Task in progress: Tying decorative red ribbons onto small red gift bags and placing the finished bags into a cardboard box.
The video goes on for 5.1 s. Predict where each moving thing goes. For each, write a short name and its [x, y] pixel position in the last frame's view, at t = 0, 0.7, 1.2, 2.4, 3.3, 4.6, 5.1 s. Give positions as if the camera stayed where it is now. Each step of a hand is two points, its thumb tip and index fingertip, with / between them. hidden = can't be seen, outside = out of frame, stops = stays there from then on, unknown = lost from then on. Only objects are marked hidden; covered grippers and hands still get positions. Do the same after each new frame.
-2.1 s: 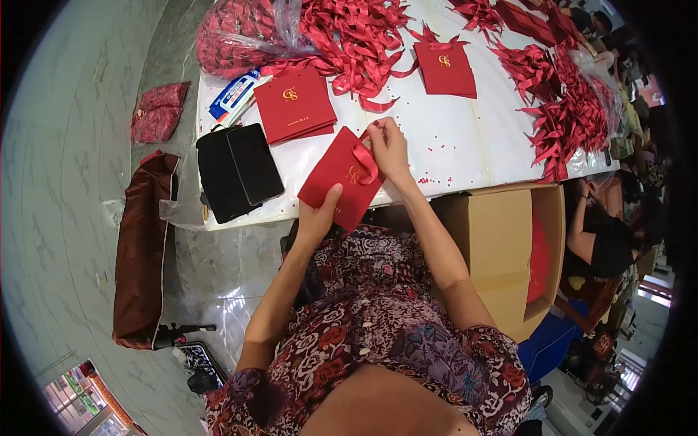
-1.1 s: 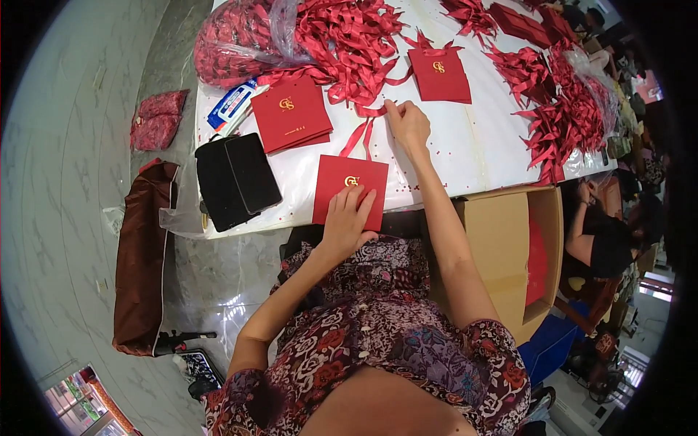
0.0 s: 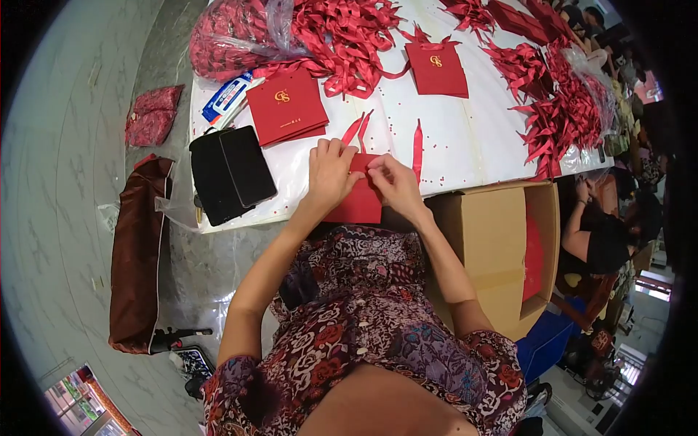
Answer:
red gift bag with gold logo: [354, 190] [349, 195] [350, 196] [335, 191] [342, 179] [347, 181] [352, 187]
red satin ribbon: [418, 163] [417, 164] [416, 170] [393, 202] [377, 160] [381, 142] [386, 148]
left hand: [359, 175]/[356, 148] [352, 170]/[344, 158] [350, 169]/[348, 158] [357, 172]/[360, 165] [358, 156]/[348, 143] [336, 178]/[318, 156] [335, 164]/[331, 150]
right hand: [370, 174]/[373, 168] [373, 166]/[377, 164] [364, 168]/[372, 165] [360, 164]/[363, 169] [371, 153]/[374, 160] [350, 162]/[355, 158] [348, 163]/[355, 163]

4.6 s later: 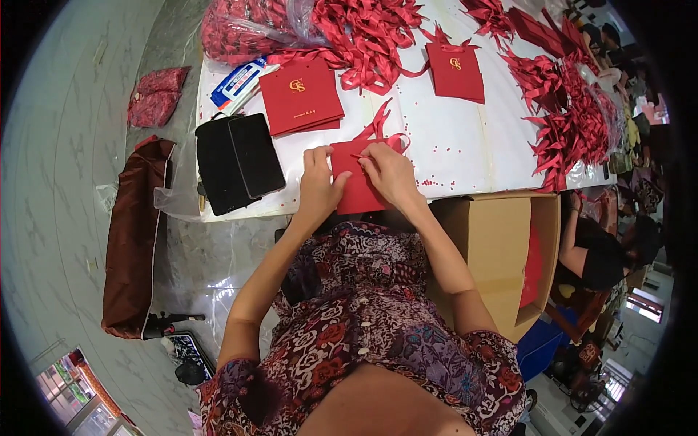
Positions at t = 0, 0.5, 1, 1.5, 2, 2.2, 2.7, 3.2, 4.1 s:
red gift bag with gold logo: [358, 178] [363, 185] [379, 178] [368, 188] [369, 195] stops
red satin ribbon: [397, 142] [401, 148] [400, 147] [395, 160] [380, 195] [381, 193] [365, 178] [365, 175] [370, 187]
left hand: [346, 173]/[331, 150] [347, 160]/[344, 145] [343, 158]/[342, 151] [346, 159]/[347, 155] [357, 168]/[354, 162] [359, 166]/[356, 160] [350, 154]/[342, 152] [350, 147]/[341, 136] [361, 148]/[359, 140]
right hand: [363, 159]/[368, 155] [360, 160]/[367, 160] [353, 163]/[362, 162] [353, 166]/[361, 164] [362, 152]/[366, 154] [356, 154]/[358, 159] [383, 126]/[385, 132] [373, 142]/[385, 140] [364, 143]/[365, 146]

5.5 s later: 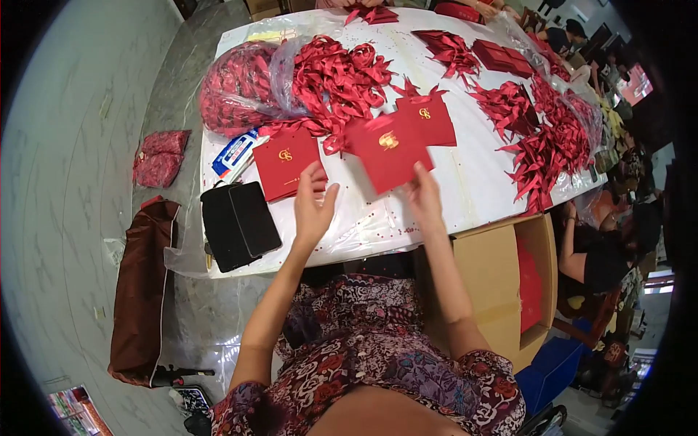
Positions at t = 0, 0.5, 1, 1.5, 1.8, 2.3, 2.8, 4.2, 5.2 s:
red gift bag with gold logo: [389, 150] [431, 125] stops
red gift bag with gold logo: [288, 163] [290, 163] [313, 187] [344, 227] [342, 228] [343, 227] [351, 233] [346, 233] [341, 228]
red satin ribbon: [384, 126] [428, 102] hidden hidden hidden hidden hidden hidden hidden
red satin ribbon: hidden hidden hidden [363, 153] [346, 184] [374, 207] [377, 217] [381, 240] [367, 214]
left hand: [339, 188]/[318, 165] [307, 196]/[297, 162] [311, 215]/[322, 191] [349, 254]/[355, 230] [355, 207]/[358, 196] [355, 218]/[353, 203] [350, 217]/[344, 193] [361, 220]/[374, 210] [369, 227]/[364, 219]
right hand: [418, 163]/[412, 160] [445, 138]/[442, 141] [390, 151]/[397, 149] [378, 155]/[381, 153] [367, 209]/[369, 203] [407, 205]/[406, 204] [368, 211]/[368, 206] [371, 207]/[374, 215] [370, 205]/[372, 215]

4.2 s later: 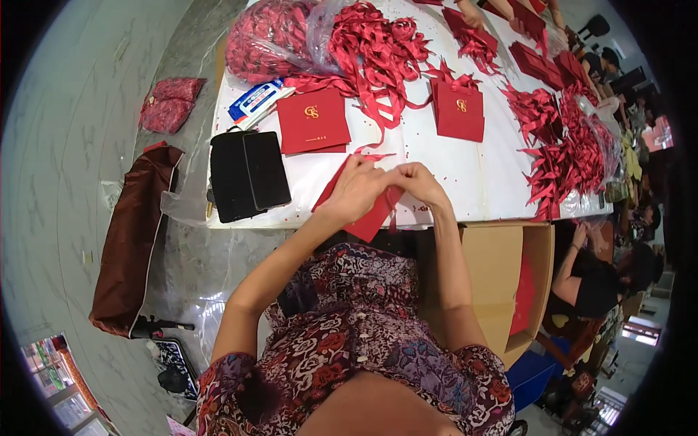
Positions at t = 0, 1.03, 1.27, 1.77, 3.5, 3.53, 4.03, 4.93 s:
red gift bag with gold logo: [359, 199] [354, 193] [354, 193] [354, 193] [373, 203] [372, 203] [364, 219] [355, 219]
red satin ribbon: [393, 213] [383, 184] [386, 187] [385, 174] [405, 189] [405, 188] [368, 228] [360, 211]
left hand: [376, 188]/[392, 180] [383, 197]/[380, 188] [369, 207]/[369, 204] [352, 187]/[346, 184] [351, 180]/[347, 173] [351, 181]/[346, 174] [357, 195]/[358, 190] [356, 175]/[348, 169]
right hand: [388, 178]/[388, 186] [389, 175]/[389, 185] [396, 171]/[399, 177] [353, 199]/[355, 188] [358, 186]/[363, 182] [359, 185]/[364, 182] [364, 185]/[369, 190] [379, 162]/[391, 170]

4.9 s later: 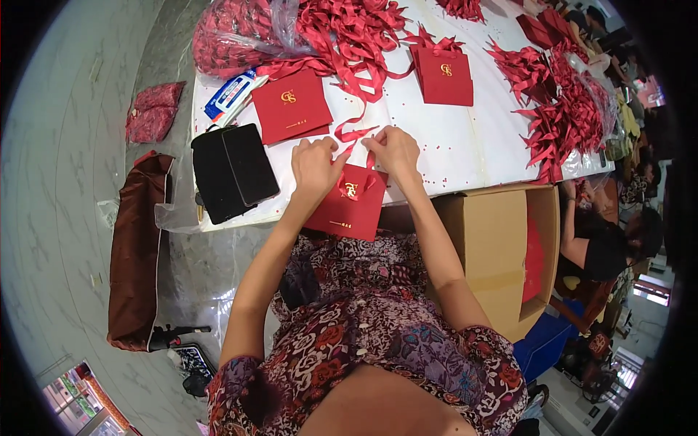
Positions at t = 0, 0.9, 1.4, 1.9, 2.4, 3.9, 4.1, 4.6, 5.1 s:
red gift bag with gold logo: [348, 201] [351, 199] [354, 185] [335, 193] [345, 191] [359, 188] [358, 190] [361, 191] [352, 193]
red satin ribbon: [352, 192] [361, 190] [374, 176] [361, 163] [356, 137] [367, 130] [366, 130] [367, 134] [372, 141]
red satin ribbon: [351, 121] [351, 121] [351, 121] [351, 121] [367, 117] [431, 184] [429, 183] [428, 180] [395, 202]
left hand: [343, 156]/[334, 151] [337, 168]/[332, 156] [337, 191]/[333, 172] [329, 206]/[326, 194] [339, 218]/[350, 181] [365, 167]/[363, 149] [363, 166]/[363, 154] [364, 168]/[368, 160] [363, 172]/[369, 165]
right hand: [366, 139]/[379, 146] [366, 143]/[369, 146] [388, 130]/[388, 136] [386, 115]/[382, 121] [388, 126]/[393, 125] [382, 165]/[385, 161] [377, 164]/[383, 162] [376, 164]/[383, 163] [378, 164]/[381, 168]

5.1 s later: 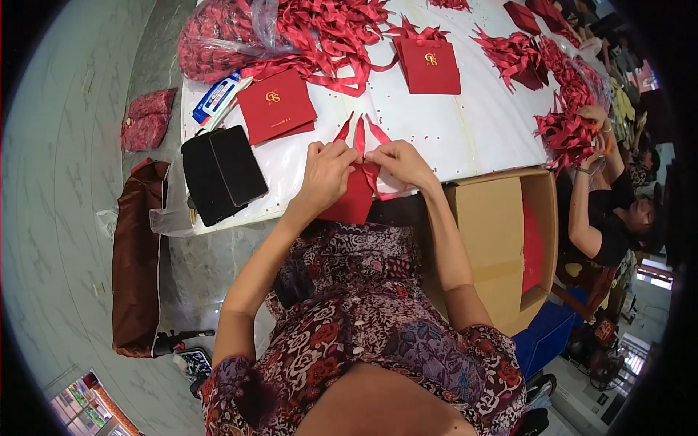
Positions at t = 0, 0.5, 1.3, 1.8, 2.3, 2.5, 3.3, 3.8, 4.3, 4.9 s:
red gift bag with gold logo: [341, 189] [338, 188] [340, 176] [335, 176] [335, 176] [335, 176] [342, 178] [346, 180] [343, 186] [345, 192]
red satin ribbon: [359, 135] [349, 133] [345, 117] [343, 121] [343, 121] [343, 121] [347, 125] [346, 126] [344, 120] [350, 129]
red satin ribbon: [384, 195] [386, 198] [380, 152] [372, 153] [341, 169] [344, 168] [334, 187] [333, 188] [344, 191] [343, 190]
left hand: [352, 167]/[357, 160] [356, 170]/[360, 165] [347, 145]/[341, 140] [332, 149]/[339, 160] [344, 160]/[348, 156] [347, 159]/[351, 156] [320, 164]/[312, 146] [320, 159]/[319, 153] [319, 162]/[319, 155] [335, 167]/[331, 162]
right hand: [367, 158]/[370, 163] [361, 164]/[370, 168] [385, 162]/[386, 155] [346, 175]/[343, 173] [356, 164]/[354, 160] [359, 139]/[361, 141] [332, 159]/[338, 157] [328, 161]/[336, 159] [329, 158]/[337, 152] [338, 138]/[342, 143]

